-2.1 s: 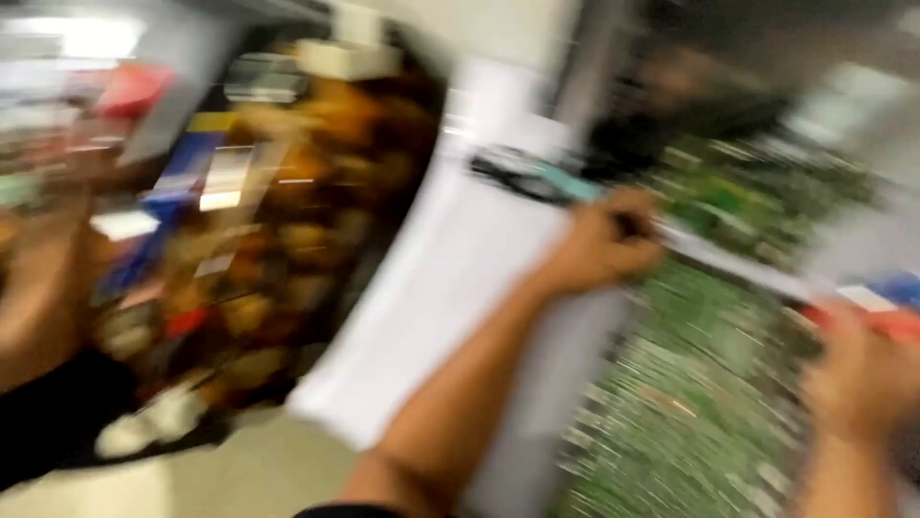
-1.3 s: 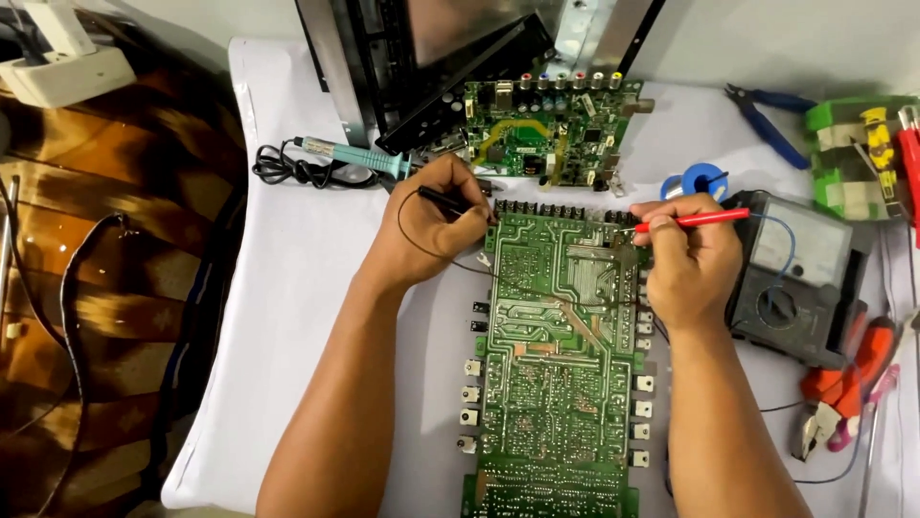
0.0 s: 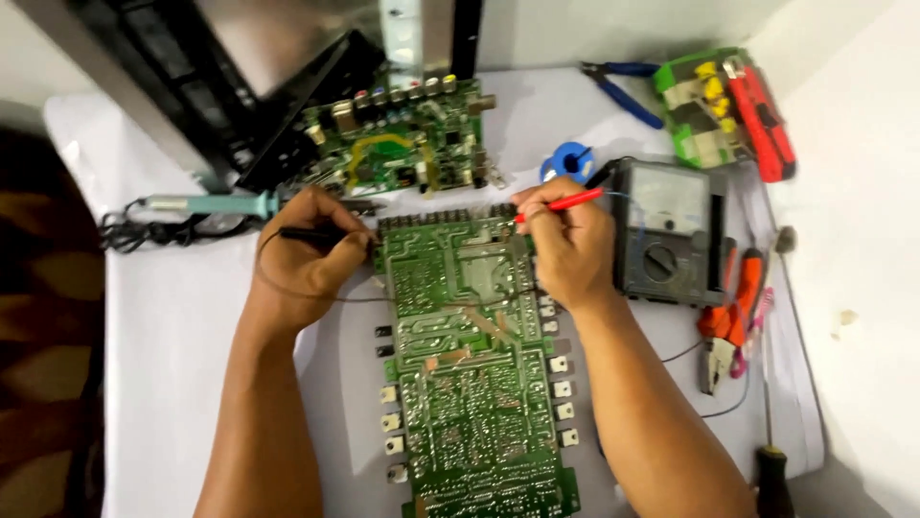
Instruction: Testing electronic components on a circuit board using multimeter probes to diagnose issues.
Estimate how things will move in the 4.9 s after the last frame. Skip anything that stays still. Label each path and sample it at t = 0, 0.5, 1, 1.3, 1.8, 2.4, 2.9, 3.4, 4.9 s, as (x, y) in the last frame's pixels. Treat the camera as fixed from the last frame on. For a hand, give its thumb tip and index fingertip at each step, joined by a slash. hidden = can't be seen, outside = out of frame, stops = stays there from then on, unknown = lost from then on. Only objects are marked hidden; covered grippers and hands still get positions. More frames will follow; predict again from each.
black multimeter probe: (313, 236) (308, 240) (326, 241) (320, 233) (325, 230) (324, 231) (339, 237) stops
left hand: (361, 239)/(356, 231) (358, 240)/(348, 234) (372, 247)/(365, 233) (369, 235)/(362, 224) (372, 235)/(364, 226) (371, 231)/(363, 222) (388, 237)/(380, 229) stops

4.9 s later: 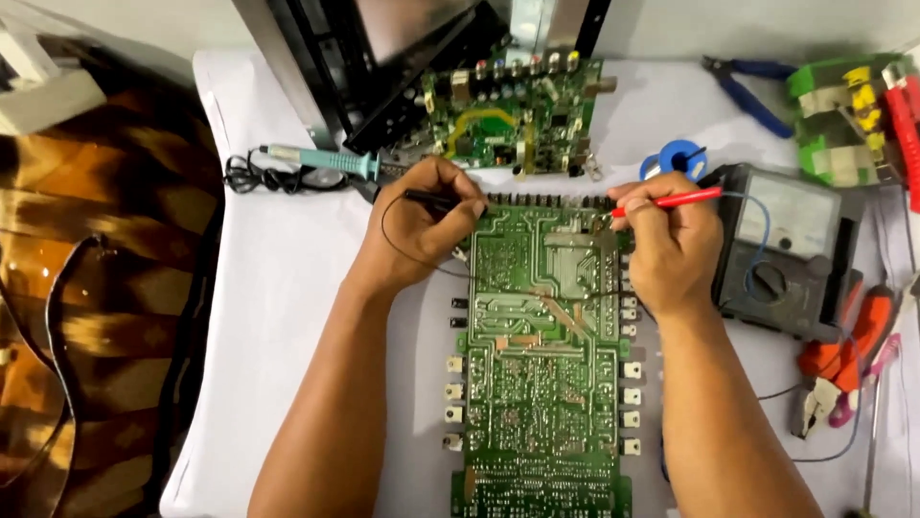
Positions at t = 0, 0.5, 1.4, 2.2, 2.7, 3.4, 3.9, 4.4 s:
black multimeter probe: (437, 200) (448, 203) (447, 201) (423, 203) (417, 202) (418, 204) (414, 195) (415, 196)
left hand: (483, 204)/(475, 196) (492, 209)/(483, 202) (492, 208)/(483, 198) (470, 210)/(468, 198) (447, 214)/(448, 205) (453, 219)/(451, 205) (453, 206)/(451, 196) (458, 210)/(456, 198)

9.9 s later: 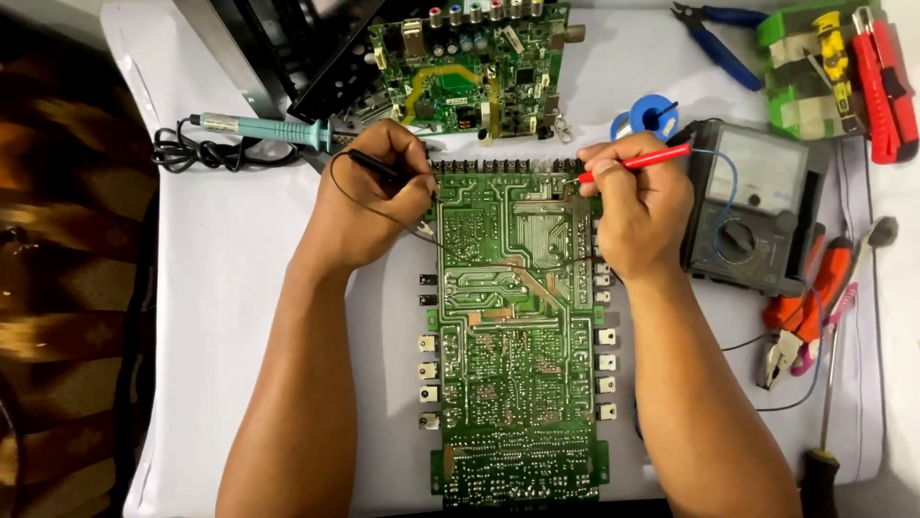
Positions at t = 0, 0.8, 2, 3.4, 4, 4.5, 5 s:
red multimeter probe: (632, 164) hidden (594, 171) (667, 166) (661, 167) (655, 161) (656, 158)
left hand: (431, 185)/(430, 172) (415, 200)/(427, 206) (424, 173)/(420, 177) (425, 175)/(421, 166) stops
right hand: (605, 163)/(593, 173) (592, 214)/(580, 221) (618, 146)/(601, 167) (642, 163)/(623, 168) (636, 164)/(615, 167) (637, 157)/(614, 166) (635, 156)/(611, 166)

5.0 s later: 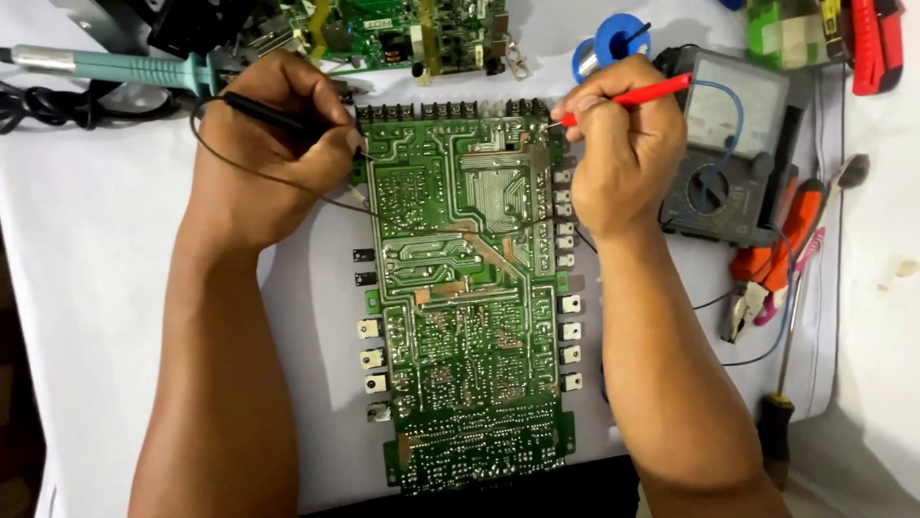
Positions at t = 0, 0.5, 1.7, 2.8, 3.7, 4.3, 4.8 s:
red multimeter probe: (624, 101) (635, 95) (611, 98) stops
right hand: (600, 98)/(572, 112) (612, 92)/(588, 99) (584, 88)/(565, 94) (572, 78)/(561, 89) (585, 89)/(571, 83) (595, 105)/(572, 94) (601, 98)/(576, 93)

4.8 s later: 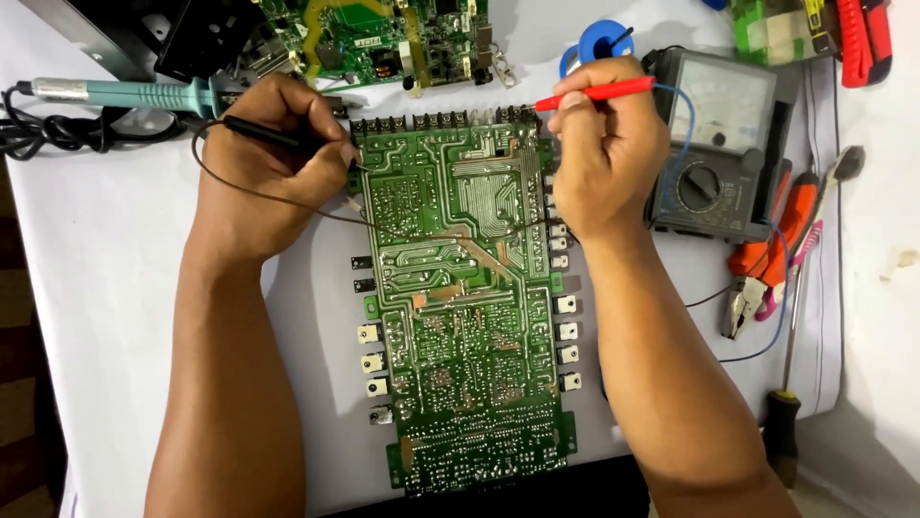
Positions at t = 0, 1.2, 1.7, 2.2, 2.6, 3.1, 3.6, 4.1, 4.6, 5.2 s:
red multimeter probe: (592, 95) (599, 91) (583, 96) (569, 98) stops
black multimeter probe: (275, 137) (274, 137) (276, 138) (276, 136) (276, 135) (268, 123) (272, 122) stops
left hand: (344, 144)/(329, 135) (344, 144)/(329, 135) (344, 145)/(329, 133) (344, 143)/(329, 135) (340, 148)/(326, 139) (327, 119)/(312, 115) (339, 119)/(317, 116) stops
right hand: (584, 102)/(560, 99) (592, 96)/(571, 97) (573, 100)/(554, 100) (558, 102)/(540, 105) (558, 106)/(538, 105) (563, 103)/(543, 102) (564, 102)/(544, 101) (563, 106)/(539, 108) (553, 99)/(535, 104) (554, 101)/(537, 103)

